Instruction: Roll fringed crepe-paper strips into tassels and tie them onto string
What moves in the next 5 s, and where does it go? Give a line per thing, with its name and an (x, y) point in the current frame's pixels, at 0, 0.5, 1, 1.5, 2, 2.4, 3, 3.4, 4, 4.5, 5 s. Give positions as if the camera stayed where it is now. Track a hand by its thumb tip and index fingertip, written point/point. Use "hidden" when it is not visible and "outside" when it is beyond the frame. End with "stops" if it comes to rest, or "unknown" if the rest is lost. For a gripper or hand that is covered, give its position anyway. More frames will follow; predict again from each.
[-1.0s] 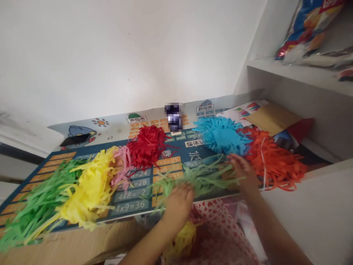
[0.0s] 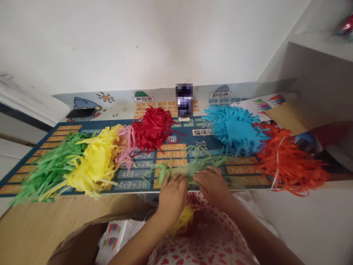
green fringed crepe-paper sheet: (189, 170) (187, 174) (185, 179) (184, 176) (184, 175) (185, 173) (181, 173) (188, 177) (188, 174) stops
left hand: (184, 185)/(187, 181) (185, 187)/(186, 181) (174, 180)/(174, 184) (173, 173)/(171, 178) (175, 173)/(176, 172) (181, 189)/(180, 183) (178, 179)/(179, 180) (177, 186)/(181, 183) (176, 176)/(175, 181) (176, 175)/(172, 179) (182, 181)/(179, 180)
right hand: (201, 183)/(193, 180) (201, 180)/(196, 179) (194, 171)/(199, 177) (192, 167)/(197, 172) (194, 165)/(197, 167) (197, 179)/(191, 179) (186, 176)/(185, 176) (203, 175)/(201, 177) (198, 168)/(203, 171) (197, 168)/(204, 170) (200, 172)/(200, 174)

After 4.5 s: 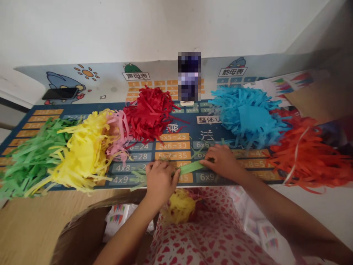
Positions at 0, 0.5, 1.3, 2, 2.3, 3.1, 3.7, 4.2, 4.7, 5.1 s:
left hand: (178, 169)/(174, 173) (185, 177)/(182, 175) (178, 173)/(182, 172) (176, 173)/(176, 175) (176, 171)/(177, 174) (176, 168)/(174, 168) (185, 173)/(180, 173) (181, 171)/(180, 173) (177, 173)/(177, 175) (176, 172)/(175, 174)
right hand: (201, 161)/(209, 163) (205, 167)/(205, 169) (198, 162)/(197, 165) (205, 169)/(205, 167) (205, 167)/(206, 168) (205, 163)/(206, 165) (201, 164)/(204, 167) (191, 167)/(192, 170) (205, 164)/(207, 165) (206, 163)/(207, 164)

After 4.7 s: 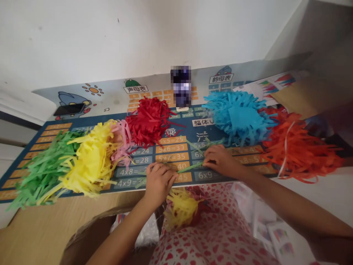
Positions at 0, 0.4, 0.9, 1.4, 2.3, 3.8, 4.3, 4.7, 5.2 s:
green fringed crepe-paper sheet: (190, 168) (189, 167) (189, 167) (187, 164) (186, 157) (172, 156) (179, 159) (186, 169) (191, 182)
left hand: (176, 173)/(176, 175) (175, 171)/(174, 174) (175, 170)/(176, 170) (180, 175)/(184, 172) (182, 166)/(187, 164) (178, 124)/(181, 128) (181, 131)/(185, 132) (186, 154)/(189, 157) (194, 168)/(198, 168)
right hand: (202, 163)/(204, 164) (203, 162)/(205, 163) (204, 161)/(205, 161) (195, 168)/(192, 168) (190, 160)/(187, 161) (203, 114)/(202, 116) (196, 118)/(196, 118) (195, 153)/(190, 154) (203, 163)/(202, 165)

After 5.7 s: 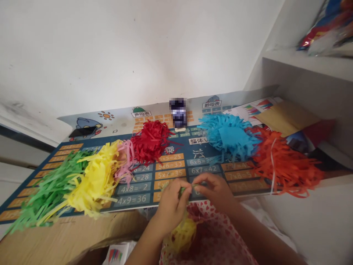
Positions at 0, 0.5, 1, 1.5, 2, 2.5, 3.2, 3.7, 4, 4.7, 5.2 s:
green fringed crepe-paper sheet: (183, 193) (183, 198) (189, 210) (191, 211) (194, 210) (196, 219) (225, 215) (220, 213) (219, 209) (192, 228) (184, 233)
white string: (273, 163) (273, 163) (273, 163) (273, 163) (273, 163) (273, 163) (273, 163) (272, 158) (277, 159) (210, 192) (213, 191)
left hand: (188, 188)/(190, 192) (190, 194)/(191, 195) (191, 189)/(188, 194) (191, 189)/(191, 194) (193, 191)/(195, 193) (199, 200)/(196, 202) (218, 199)/(219, 200) (225, 201)/(222, 205) (220, 191)/(218, 203) (202, 201)/(202, 214) (184, 215)/(189, 219)
right hand: (195, 186)/(195, 186) (198, 187)/(197, 192) (197, 190)/(191, 192) (197, 189)/(194, 193) (200, 188)/(197, 191) (202, 196)/(200, 199) (227, 196)/(225, 196) (270, 145)/(272, 148) (275, 151)/(271, 155) (226, 168)/(228, 176) (242, 165)/(246, 171)

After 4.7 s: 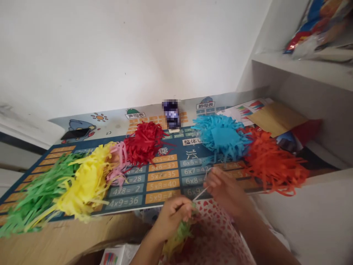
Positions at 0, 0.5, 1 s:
green fringed crepe-paper sheet: (181, 230) (173, 234) (178, 220)
white string: (201, 193) (204, 191) (185, 203)
left hand: (191, 202)/(192, 215) (174, 216)/(179, 220) (176, 197)/(173, 198)
right hand: (215, 169)/(218, 177) (230, 166)/(234, 171) (187, 195)/(184, 200)

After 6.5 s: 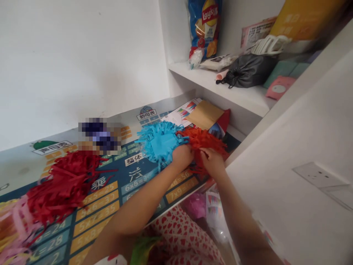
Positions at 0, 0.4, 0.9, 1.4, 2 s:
orange fringed crepe-paper sheet: (204, 144) (204, 144) (204, 143) (221, 142) (189, 163)
left hand: (192, 149)/(191, 152) (195, 146)/(196, 150) (197, 159)/(198, 159) unknown
right hand: (202, 152)/(199, 149) (199, 156)/(200, 152) (211, 135)/(209, 135) (223, 105)/(222, 112) (167, 184)/(165, 178)

